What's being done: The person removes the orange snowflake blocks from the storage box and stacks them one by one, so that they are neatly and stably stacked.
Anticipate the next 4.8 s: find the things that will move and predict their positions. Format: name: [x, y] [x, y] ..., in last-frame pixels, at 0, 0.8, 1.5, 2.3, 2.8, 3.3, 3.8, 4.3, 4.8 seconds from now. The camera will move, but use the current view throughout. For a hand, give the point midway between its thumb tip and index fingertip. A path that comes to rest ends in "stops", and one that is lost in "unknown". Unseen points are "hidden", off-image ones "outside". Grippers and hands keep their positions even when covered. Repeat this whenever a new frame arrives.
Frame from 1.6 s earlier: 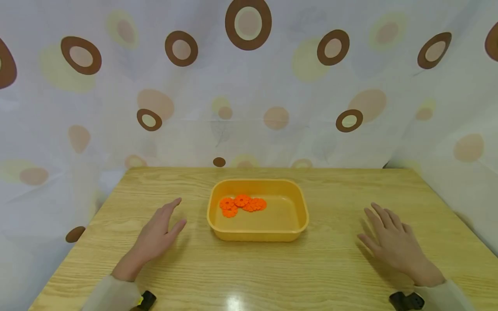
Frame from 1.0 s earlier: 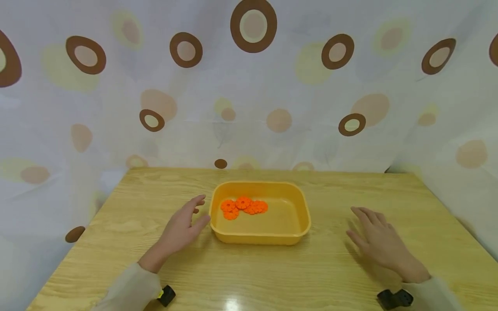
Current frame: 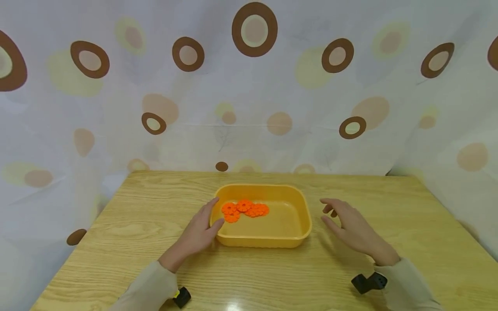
right hand: [323, 207] [304, 201] [280, 194] [265, 194] [256, 197] [251, 199] [249, 205] stops

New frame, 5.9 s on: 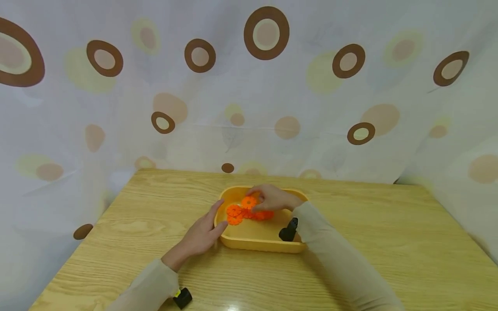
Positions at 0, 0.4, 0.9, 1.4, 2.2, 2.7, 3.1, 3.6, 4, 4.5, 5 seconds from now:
orange snowflake block: [250, 202] [254, 197] [273, 197] [292, 198] [322, 205] [332, 218] [334, 225] stops
right hand: [254, 203] [259, 197] [276, 197] [294, 197] [323, 205] [332, 216] [335, 221] [336, 221] [335, 219] [337, 215] [337, 209]

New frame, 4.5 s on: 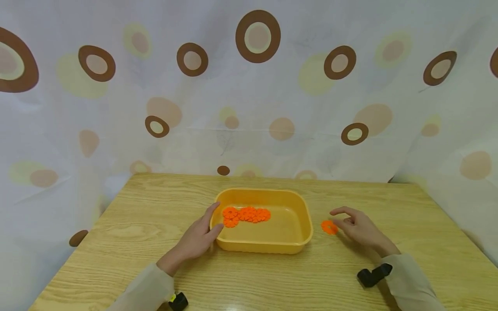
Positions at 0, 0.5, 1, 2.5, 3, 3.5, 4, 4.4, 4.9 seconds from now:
right hand: [333, 215] [332, 209] [316, 200] [278, 195] [271, 201] [272, 206] [270, 211] [269, 214] [270, 216]

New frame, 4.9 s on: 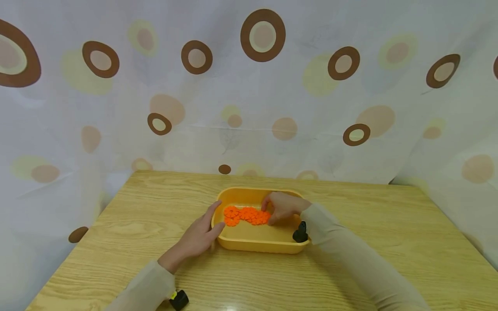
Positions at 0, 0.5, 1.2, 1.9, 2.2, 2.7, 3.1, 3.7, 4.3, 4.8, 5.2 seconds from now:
orange snowflake block: [264, 217] [266, 219] [270, 215] [277, 204] [284, 201] [308, 197] [315, 202] [330, 211] [334, 220] [331, 225] [331, 225]
right hand: [271, 215] [274, 218] [276, 215] [281, 203] [288, 200] [311, 198] [318, 203] [333, 212] [337, 220] [335, 224] [335, 225]

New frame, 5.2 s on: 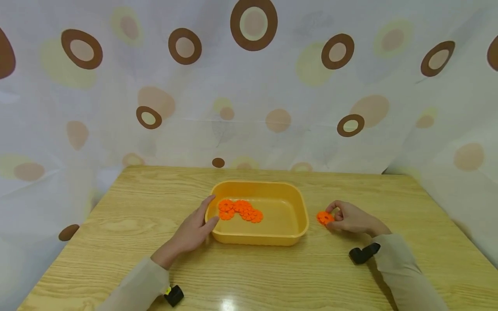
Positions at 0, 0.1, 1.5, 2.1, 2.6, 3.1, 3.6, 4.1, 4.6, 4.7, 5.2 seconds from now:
right hand: [329, 217] [329, 217] [327, 215] [327, 207] [325, 199] [323, 197] [312, 194] [302, 188] [294, 186] [292, 186] [278, 182]

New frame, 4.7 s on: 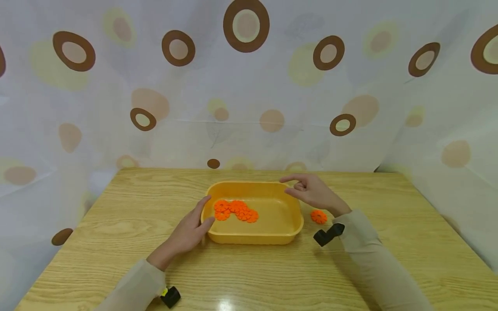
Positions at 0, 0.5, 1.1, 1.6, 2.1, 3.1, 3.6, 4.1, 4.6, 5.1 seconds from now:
orange snowflake block: [251, 216] [251, 216] [251, 216] [251, 216] [251, 216] [251, 213] [253, 211] [253, 210] [255, 207] [257, 204]
right hand: [287, 185] [273, 181] [263, 184] [259, 187] [257, 200] [256, 211] [260, 209] [260, 208] [261, 206] [262, 204]

